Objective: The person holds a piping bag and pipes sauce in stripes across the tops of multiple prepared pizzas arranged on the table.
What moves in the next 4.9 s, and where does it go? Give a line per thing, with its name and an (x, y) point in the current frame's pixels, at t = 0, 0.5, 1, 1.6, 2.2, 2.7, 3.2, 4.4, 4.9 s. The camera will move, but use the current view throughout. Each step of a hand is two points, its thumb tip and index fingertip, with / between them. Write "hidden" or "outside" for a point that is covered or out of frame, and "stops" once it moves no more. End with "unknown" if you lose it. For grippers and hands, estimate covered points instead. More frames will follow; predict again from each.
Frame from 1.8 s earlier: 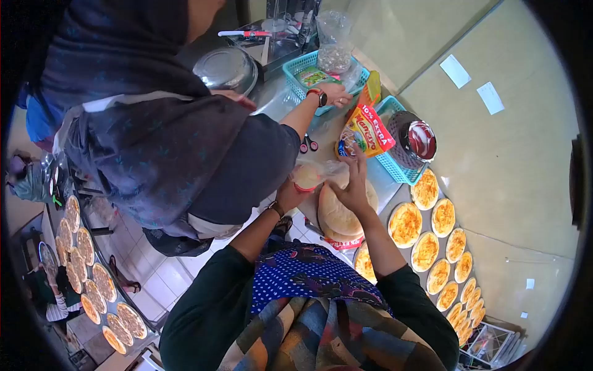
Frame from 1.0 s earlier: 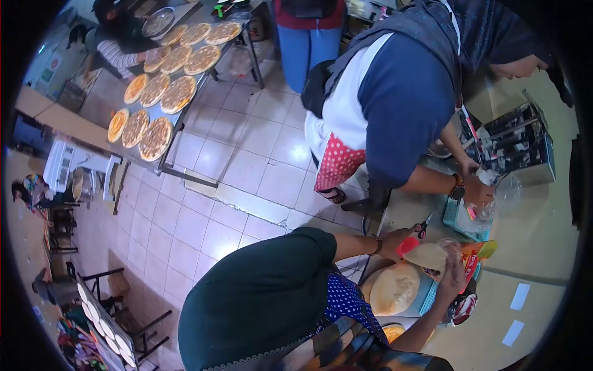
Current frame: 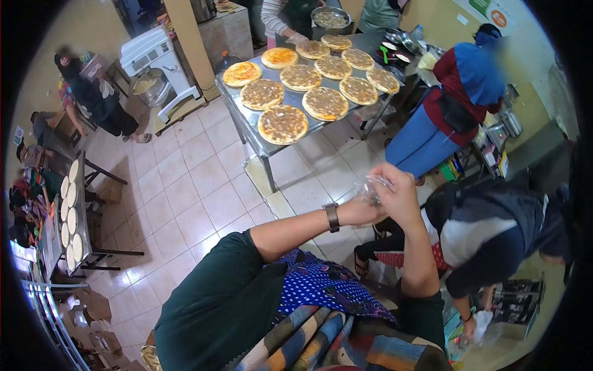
clear piping bag of pale sauce: (372, 197) (270, 72) (264, 39) (240, 43) (235, 55) (236, 59) (237, 62) (242, 48) (243, 49)
left hand: (391, 210)/(394, 197) (279, 59)/(285, 67) (271, 19)/(269, 34) (245, 28)/(246, 37) (236, 42)/(236, 48) (236, 46)/(237, 51) (237, 48)/(238, 50) (246, 41)/(250, 44) (247, 44)/(250, 45)
right hand: (376, 181)/(376, 176) (298, 89)/(296, 75) (264, 66)/(259, 58) (235, 61)/(234, 54) (229, 70)/(228, 65) (231, 74)/(230, 70) (230, 79)/(229, 72) (262, 62)/(261, 67) (254, 56)/(250, 61)

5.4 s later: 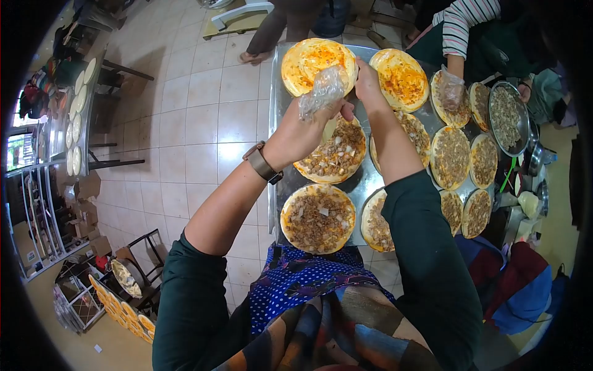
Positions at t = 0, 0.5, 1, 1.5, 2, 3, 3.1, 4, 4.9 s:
clear piping bag of pale sauce: (323, 109) (335, 76) (315, 88) (337, 89) (320, 101) (313, 117) (337, 113) (322, 127) (321, 135)
left hand: (337, 100)/(346, 109) (358, 41)/(345, 71) (339, 72)/(331, 61) (353, 81)/(341, 58) (339, 89)/(338, 76) (329, 110)/(326, 93) (351, 110)/(353, 97) (341, 121)/(343, 104) (343, 128)/(350, 112)
right hand: (357, 56)/(351, 56) (317, 128)/(328, 78) (281, 119)/(289, 95) (304, 106)/(308, 93) (299, 109)/(309, 88) (285, 135)/(295, 109) (304, 126)/(314, 100) (290, 140)/(303, 111) (280, 154)/(294, 123)

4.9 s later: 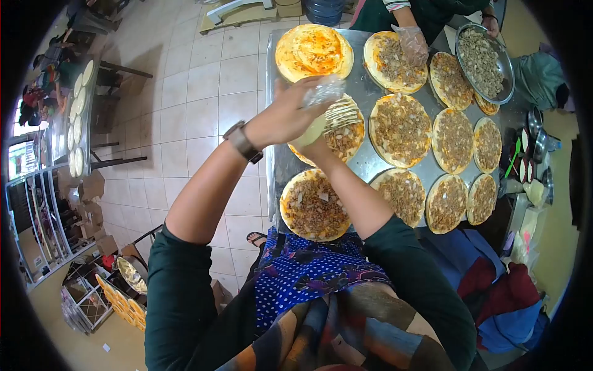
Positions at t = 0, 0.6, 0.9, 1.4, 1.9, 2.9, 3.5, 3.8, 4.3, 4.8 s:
clear piping bag of pale sauce: (314, 115) (326, 118) (367, 106) (345, 103) (370, 113) (345, 136) (373, 138) (353, 143) (358, 139) (321, 168)
left hand: (334, 104)/(341, 89) (338, 113)/(341, 101) (384, 100)/(382, 96) (372, 87)/(369, 102) (388, 114)/(388, 97) (368, 134)/(375, 123) (389, 140)/(393, 129) (371, 144)/(375, 129) (375, 137)/(370, 145) (350, 171)/(344, 186)
right hand: (274, 138)/(287, 105) (286, 138)/(300, 105) (316, 127)/(327, 97) (306, 124)/(318, 93) (327, 118)/(333, 99) (306, 134)/(317, 113) (339, 131)/(351, 110) (319, 144)/(333, 121) (326, 149)/(342, 120) (283, 201)/(291, 154)

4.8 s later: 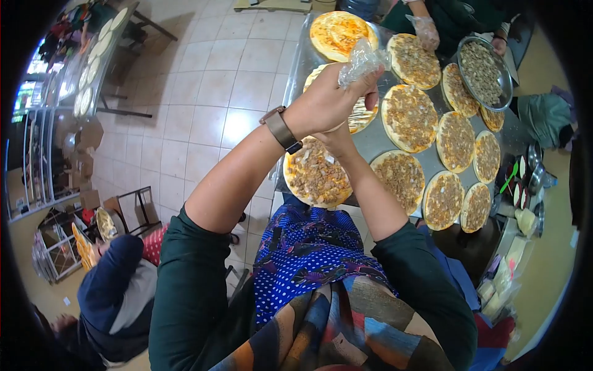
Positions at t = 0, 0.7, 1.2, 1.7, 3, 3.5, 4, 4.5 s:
clear piping bag of pale sauce: (348, 91) (325, 113) (341, 120) (356, 125) (367, 139) (371, 143) (367, 151) (373, 154)
left hand: (381, 72)/(371, 96) (338, 106)/(342, 99) (346, 123)/(356, 116) (353, 131)/(361, 127) (365, 149)/(373, 144) (373, 151)/(380, 146) (368, 162)/(375, 150) (378, 163)/(383, 154)
right hand: (300, 129)/(317, 91) (298, 121)/(309, 102) (291, 135)/(304, 111) (330, 121)/(334, 108) (339, 131)/(347, 114) (335, 143)/(343, 127) (336, 146)/(344, 130) (307, 169)/(320, 144)

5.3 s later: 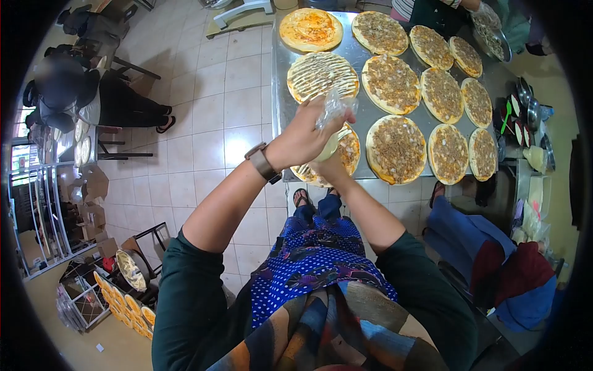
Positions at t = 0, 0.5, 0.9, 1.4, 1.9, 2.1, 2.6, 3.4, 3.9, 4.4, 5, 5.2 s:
clear piping bag of pale sauce: (328, 132) (336, 143) (359, 131) (351, 142) (352, 154) (369, 145) (382, 142) (384, 158) (393, 145) (451, 80) (422, 44) (428, 34)
left hand: (348, 115)/(351, 116) (351, 132)/(357, 120) (374, 127)/(375, 112) (369, 136)/(373, 122) (370, 150)/(373, 142) (380, 144)/(384, 135) (396, 145)/(396, 134) (400, 164)/(402, 156) (401, 122)/(388, 153) (445, 48)/(442, 78) (440, 14)/(441, 36) (454, 6)/(448, 25)
right hand: (301, 153)/(312, 125) (307, 152)/(320, 128) (330, 137)/(341, 116) (323, 151)/(331, 131) (315, 163)/(339, 131) (342, 142)/(353, 121) (353, 141)/(359, 126) (356, 152)/(363, 136) (456, 147)/(454, 138) (488, 111)/(479, 106) (413, 84)/(407, 45) (407, 68)/(398, 40)

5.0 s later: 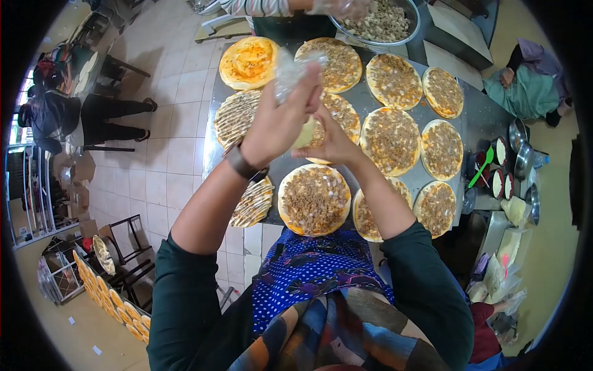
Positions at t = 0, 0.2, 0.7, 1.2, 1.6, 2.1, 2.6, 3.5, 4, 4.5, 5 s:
clear piping bag of pale sauce: (298, 108) (314, 90) (322, 57) (329, 56) (336, 61) (327, 70) (318, 80) (317, 91) (314, 99) (314, 101) (320, 105)
left hand: (309, 65)/(309, 100) (341, 44)/(331, 78) (341, 31)/(340, 50) (337, 40)/(335, 47) (338, 47)/(339, 57) (333, 55)/(336, 56) (331, 64)/(333, 61) (335, 74)/(338, 75) (335, 81)/(339, 82) (330, 88)/(335, 92) (337, 92)/(344, 94)
right hand: (296, 153)/(303, 99) (289, 134)/(296, 92) (295, 84)/(307, 59) (307, 70)/(314, 58) (314, 65)/(322, 52) (300, 86)/(309, 73) (284, 101)/(297, 82) (291, 113)/(298, 100) (288, 122)/(305, 99) (290, 121)/(287, 90) (284, 122)/(289, 93)

